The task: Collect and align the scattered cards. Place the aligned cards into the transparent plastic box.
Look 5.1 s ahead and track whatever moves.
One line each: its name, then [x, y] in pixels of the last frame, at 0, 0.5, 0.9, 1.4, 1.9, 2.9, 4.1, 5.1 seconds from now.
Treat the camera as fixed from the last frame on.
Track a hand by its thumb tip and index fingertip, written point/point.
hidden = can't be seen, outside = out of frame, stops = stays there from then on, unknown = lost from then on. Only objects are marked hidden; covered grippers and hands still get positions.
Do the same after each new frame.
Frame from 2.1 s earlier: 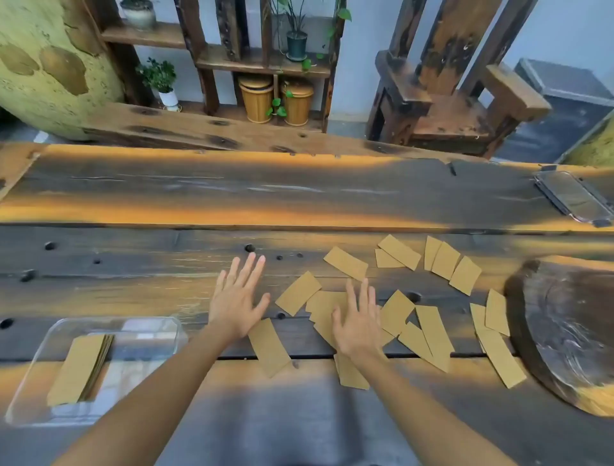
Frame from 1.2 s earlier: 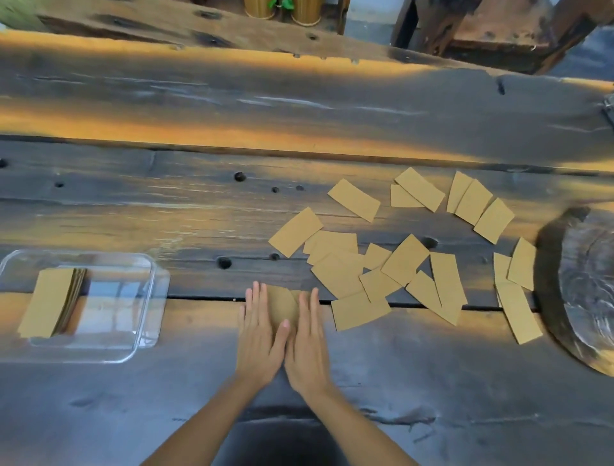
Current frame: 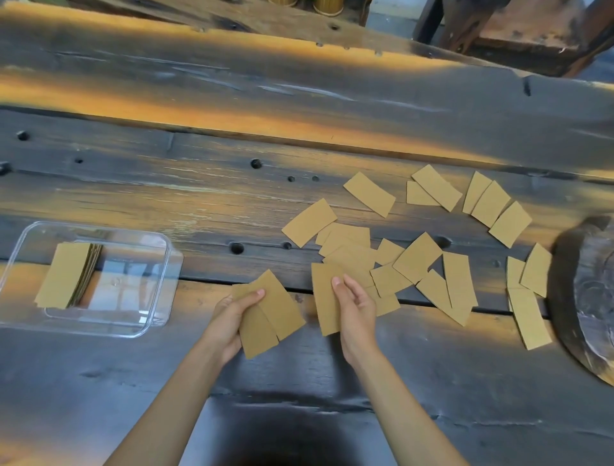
stack of tan cards: [283, 310] [281, 311] [281, 311] [277, 303] [271, 329] [263, 334] [109, 296] [97, 276]
left hand: [265, 293]/[266, 291] [267, 289]/[269, 274] [275, 270]/[282, 266] [278, 283]/[271, 263] [250, 310]/[253, 332] [231, 316]/[242, 303] [110, 312]/[116, 314] [11, 270]/[19, 272]
right hand: [335, 280]/[339, 273] [299, 288]/[297, 288] [286, 291]/[286, 287] [285, 304]/[284, 308] [274, 331]/[287, 318] [284, 311]/[271, 331] [145, 267]/[139, 257] [114, 274]/[109, 283]

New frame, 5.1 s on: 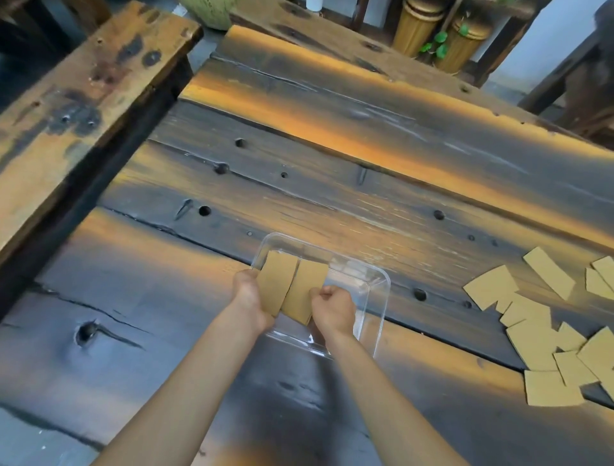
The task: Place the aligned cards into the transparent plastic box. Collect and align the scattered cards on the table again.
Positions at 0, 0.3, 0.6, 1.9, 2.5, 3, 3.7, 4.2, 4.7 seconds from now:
stack of tan cards: [531, 329] [531, 329] [531, 329] [531, 329] [523, 330] [541, 330] [523, 363] [505, 394] [498, 391]
left hand: [261, 273]/[276, 279] [264, 272]/[279, 277] [269, 278]/[282, 280] [449, 277]/[427, 234] [506, 306]/[492, 266] [496, 294]/[490, 285] [541, 369]/[529, 352] [499, 374]/[502, 380] [478, 363]/[477, 353]
right hand: [316, 292]/[313, 301] [316, 289]/[325, 281] [315, 288]/[325, 283] [511, 338]/[530, 316] [542, 353]/[546, 332] [561, 340]/[560, 337] [534, 377]/[533, 351] [502, 393]/[507, 380] [520, 382]/[506, 393]

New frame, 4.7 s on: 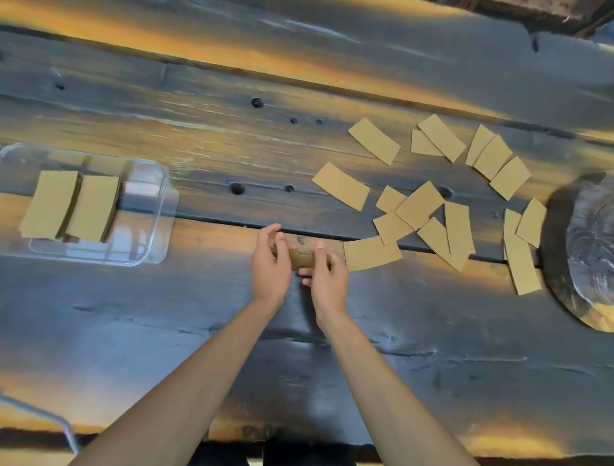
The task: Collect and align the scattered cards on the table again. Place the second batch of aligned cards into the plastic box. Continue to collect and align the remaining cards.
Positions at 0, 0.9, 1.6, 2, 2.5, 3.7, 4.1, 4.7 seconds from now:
stack of tan cards: [302, 258] [282, 264] [119, 187] [101, 197] [124, 198] [128, 208] stops
left hand: [280, 236]/[283, 228] [254, 240]/[266, 247] [111, 207]/[111, 201] [88, 202]/[96, 201] [102, 219]/[107, 197] [186, 176]/[175, 117] [291, 207]/[283, 154] [406, 233]/[397, 202]
right hand: [320, 244]/[308, 257] [307, 253]/[291, 262] [150, 151]/[131, 153] [121, 195]/[111, 211] [138, 210]/[141, 219] [220, 176]/[229, 168] [355, 217]/[369, 199] [418, 206]/[457, 191]

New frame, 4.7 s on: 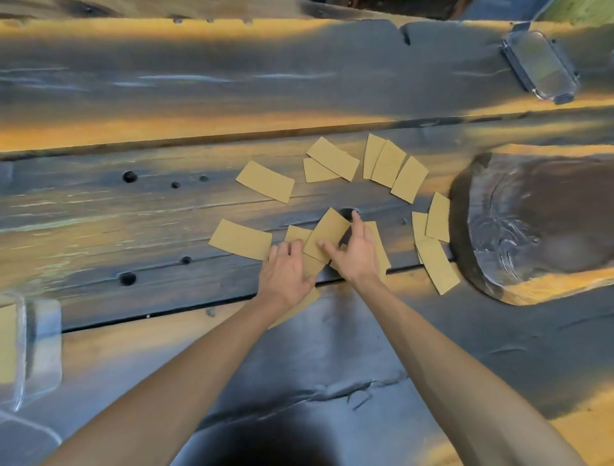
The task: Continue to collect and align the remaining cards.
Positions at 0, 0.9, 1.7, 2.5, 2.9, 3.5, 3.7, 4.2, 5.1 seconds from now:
stack of tan cards: [317, 242] [302, 241] [276, 265] [292, 310] [294, 310] [280, 317] [268, 322] [267, 319] [252, 337]
left hand: [314, 274]/[300, 244] [284, 265]/[274, 248] [276, 284]/[264, 258] [292, 331]/[273, 288] [290, 328]/[284, 297] [274, 321]/[280, 306] [253, 331]/[264, 310] [235, 303]/[240, 296] [244, 347]/[248, 339]
right hand: [321, 241]/[357, 213] [347, 224]/[341, 218] [303, 243]/[289, 249] [313, 279]/[308, 286] [304, 291]/[301, 281] [275, 305]/[283, 312] [291, 306]/[287, 316] [286, 298]/[279, 320] [267, 307]/[270, 332]

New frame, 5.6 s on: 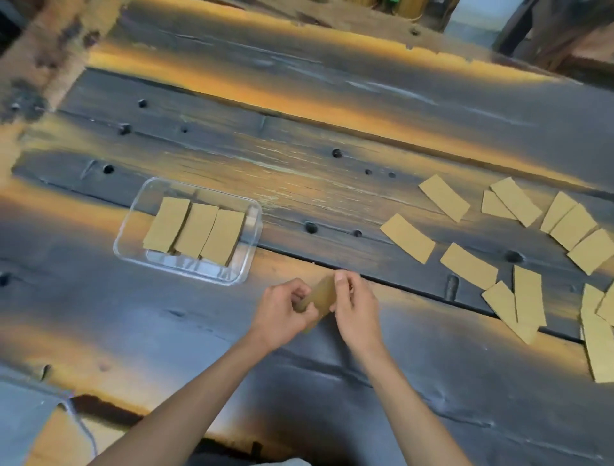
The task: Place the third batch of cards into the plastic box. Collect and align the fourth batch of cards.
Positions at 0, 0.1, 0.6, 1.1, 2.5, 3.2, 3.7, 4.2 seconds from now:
stack of tan cards: [319, 298] [296, 290] [197, 233] [194, 226] [196, 226] [193, 231] stops
stack of tan cards: [408, 238] [408, 238] [408, 238] [408, 238] [408, 238] [408, 238] [408, 238] [422, 248]
left hand: [313, 309]/[313, 303] [287, 296]/[285, 291] [175, 228]/[180, 225] [173, 239]/[176, 216] [189, 260]/[203, 218] [228, 231]/[231, 170] [361, 237]/[370, 201] [410, 246]/[430, 224]
right hand: [338, 275]/[329, 285] [313, 269]/[314, 267] [210, 233]/[212, 239] [203, 227]/[203, 232] [205, 232]/[209, 222] [248, 213]/[241, 208] [434, 262]/[435, 246] [473, 281]/[490, 248]

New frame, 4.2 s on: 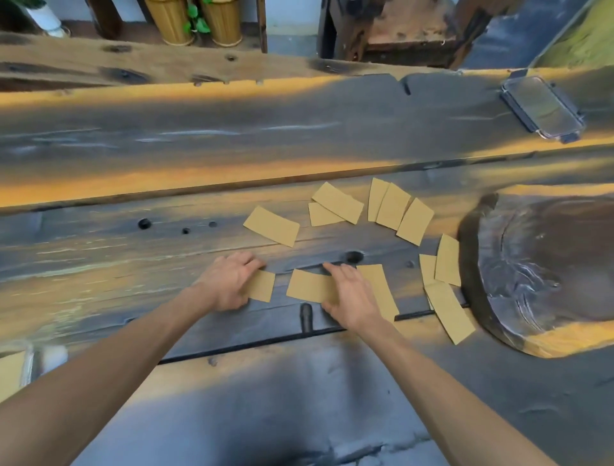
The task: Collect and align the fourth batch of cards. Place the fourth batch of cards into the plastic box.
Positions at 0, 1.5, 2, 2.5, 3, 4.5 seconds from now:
stack of tan cards: [273, 285] [255, 331] [252, 366] [243, 370] [245, 380] outside
left hand: [249, 296]/[264, 262] [242, 342]/[256, 315] [222, 367]/[232, 367] [204, 357]/[203, 345] [202, 376]/[208, 356] outside
right hand: [323, 302]/[328, 262] [266, 324]/[263, 289] [266, 374]/[255, 365] [256, 350]/[242, 371] [254, 360]/[245, 385] outside

